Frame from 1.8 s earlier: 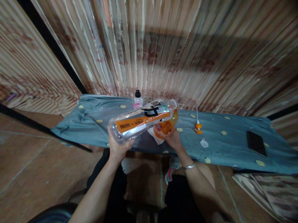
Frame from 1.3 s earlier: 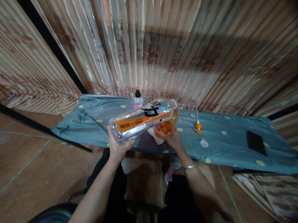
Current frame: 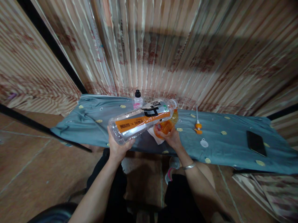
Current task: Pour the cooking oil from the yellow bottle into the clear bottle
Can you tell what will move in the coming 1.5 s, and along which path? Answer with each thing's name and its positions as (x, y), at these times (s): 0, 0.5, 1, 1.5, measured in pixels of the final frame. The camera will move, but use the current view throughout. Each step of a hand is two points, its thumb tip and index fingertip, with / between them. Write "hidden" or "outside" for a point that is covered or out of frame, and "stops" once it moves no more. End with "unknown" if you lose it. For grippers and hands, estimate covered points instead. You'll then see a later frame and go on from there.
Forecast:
right hand: (157, 131)/(165, 124) (157, 131)/(165, 124) (157, 131)/(164, 123) (157, 131)/(170, 119)

